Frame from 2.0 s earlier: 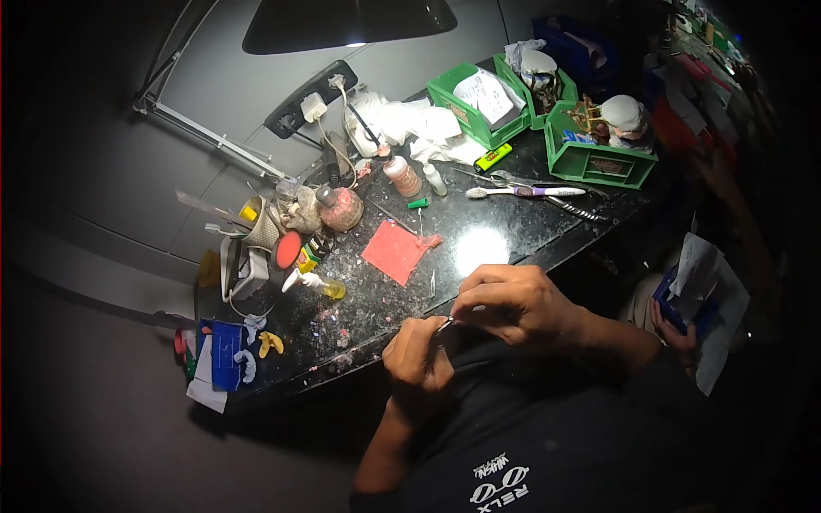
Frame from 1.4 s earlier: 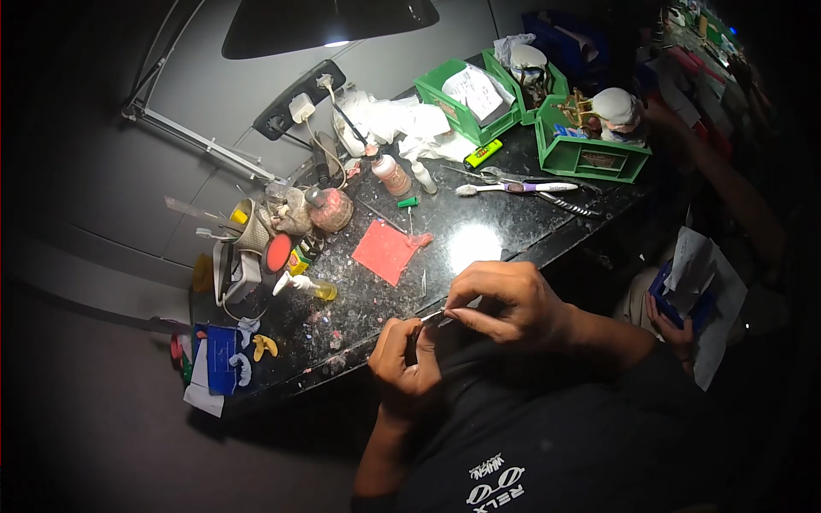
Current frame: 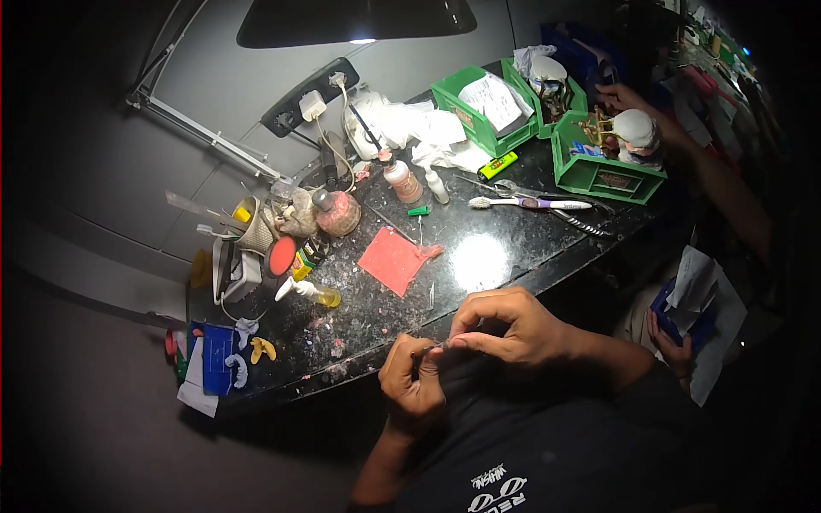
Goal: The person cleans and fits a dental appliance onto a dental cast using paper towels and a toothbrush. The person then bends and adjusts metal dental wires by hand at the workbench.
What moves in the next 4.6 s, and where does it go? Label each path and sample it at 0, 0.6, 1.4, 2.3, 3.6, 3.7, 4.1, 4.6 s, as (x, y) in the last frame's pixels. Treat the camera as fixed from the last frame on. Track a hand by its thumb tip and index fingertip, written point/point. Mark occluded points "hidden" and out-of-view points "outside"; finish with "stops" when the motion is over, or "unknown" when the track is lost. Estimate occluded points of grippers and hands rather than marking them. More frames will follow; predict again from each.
thin metal wire: (444, 344) (467, 299) (460, 292) (446, 333) (454, 341) (455, 344) (449, 341) (454, 326)
small grey piece: (432, 348) (410, 326) (369, 317) (390, 303) stops
left hand: (437, 341)/(433, 348) (407, 326)/(401, 338) (375, 303)/(370, 300) (441, 335)/(448, 344) (466, 347)/(474, 344) (465, 348)/(473, 344) (461, 344)/(469, 339) (448, 334)/(454, 333)
right hand: (460, 342)/(460, 332) (477, 304)/(482, 302) (479, 279)/(478, 293) (460, 327)/(446, 314) (462, 324)/(460, 323) (462, 329)/(461, 329) (461, 331)/(460, 331) (462, 310)/(462, 310)

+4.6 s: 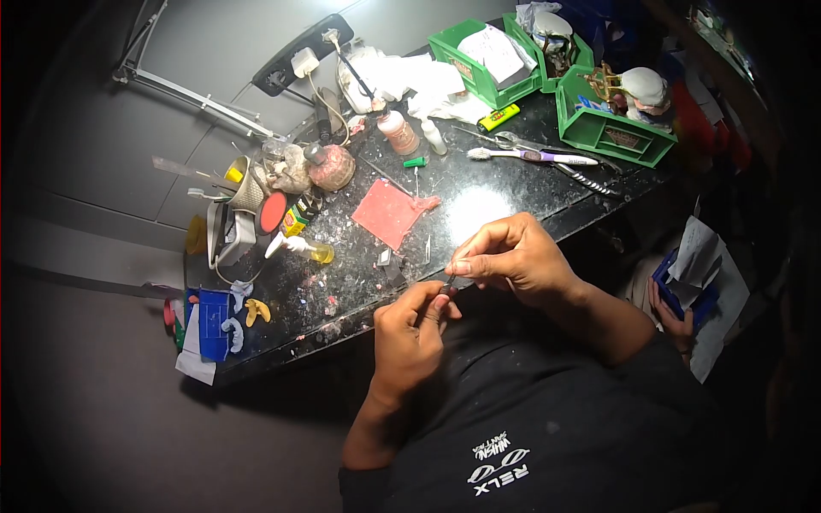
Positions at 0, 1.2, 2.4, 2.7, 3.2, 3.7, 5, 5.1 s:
thin metal wire: (450, 281) (536, 171) (432, 46) hidden hidden hidden hidden hidden
white paper towel: (398, 74) (398, 74) (415, 78) (405, 77) (412, 75) (418, 90) (424, 73) (424, 73)
left hand: (443, 290)/(450, 289) (426, 177)/(418, 173) (406, 193)/(387, 176) (387, 189)/(381, 177) (360, 187)/(362, 174) (349, 185)/(348, 172) (306, 104)/(296, 101) (309, 110)/(298, 106)
right hand: (458, 263)/(459, 264) (531, 146)/(520, 170) (449, 70)/(443, 64) (453, 89)/(444, 80) (454, 92)/(452, 87) (476, 89)/(469, 83) (522, 168)/(530, 162) (535, 169)/(540, 163)

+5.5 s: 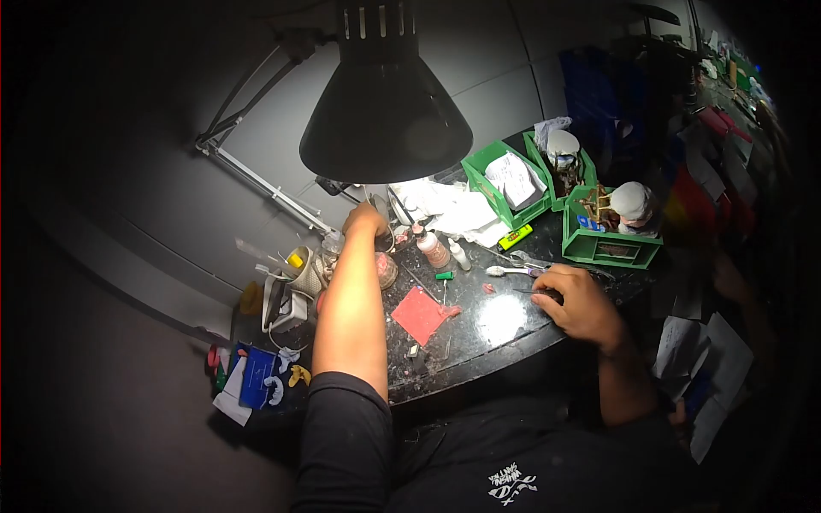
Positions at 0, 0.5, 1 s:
dark dental rotary handpiece: hidden (323, 187) (362, 259)
left hand: (374, 225)/(369, 218) (348, 208)/(345, 213) (387, 254)/(372, 259)
right hand: (536, 296)/(539, 289) (522, 297)/(524, 289) (428, 245)/(435, 229)

